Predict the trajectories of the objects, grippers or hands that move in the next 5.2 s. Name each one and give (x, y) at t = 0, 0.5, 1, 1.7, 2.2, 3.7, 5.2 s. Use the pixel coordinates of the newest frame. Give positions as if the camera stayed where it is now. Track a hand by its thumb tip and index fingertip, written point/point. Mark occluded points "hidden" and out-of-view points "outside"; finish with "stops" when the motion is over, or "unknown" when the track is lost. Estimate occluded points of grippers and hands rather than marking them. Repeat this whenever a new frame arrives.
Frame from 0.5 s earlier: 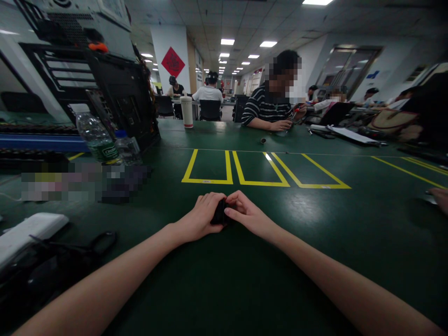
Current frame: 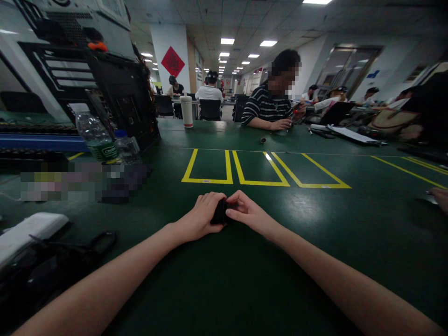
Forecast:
right hand: (228, 215)/(228, 205) (227, 225)/(226, 204) (227, 215)/(225, 205) (227, 213)/(225, 206) (228, 212)/(226, 204) (227, 212)/(225, 206) (228, 216)/(227, 205)

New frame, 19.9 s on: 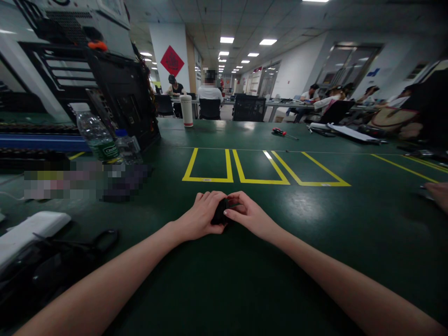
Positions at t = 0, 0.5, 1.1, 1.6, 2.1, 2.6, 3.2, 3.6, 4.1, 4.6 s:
right hand: (228, 212)/(226, 201) (227, 213)/(228, 204) (227, 212)/(228, 204) (227, 218)/(229, 205) (227, 222)/(229, 206) (227, 219)/(228, 207) (228, 221)/(229, 206) (228, 211)/(226, 204) stops

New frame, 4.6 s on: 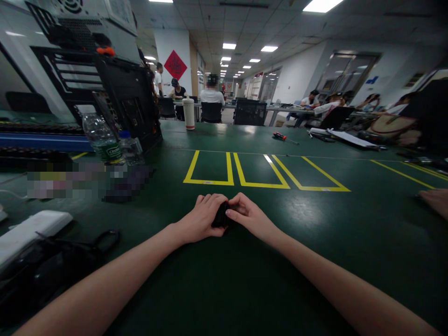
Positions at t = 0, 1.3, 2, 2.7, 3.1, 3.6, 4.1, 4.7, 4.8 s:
right hand: (228, 213)/(229, 208) (228, 213)/(228, 206) (228, 215)/(227, 206) (228, 219)/(228, 209) (228, 213)/(229, 207) (228, 214)/(229, 208) (228, 225)/(230, 208) stops

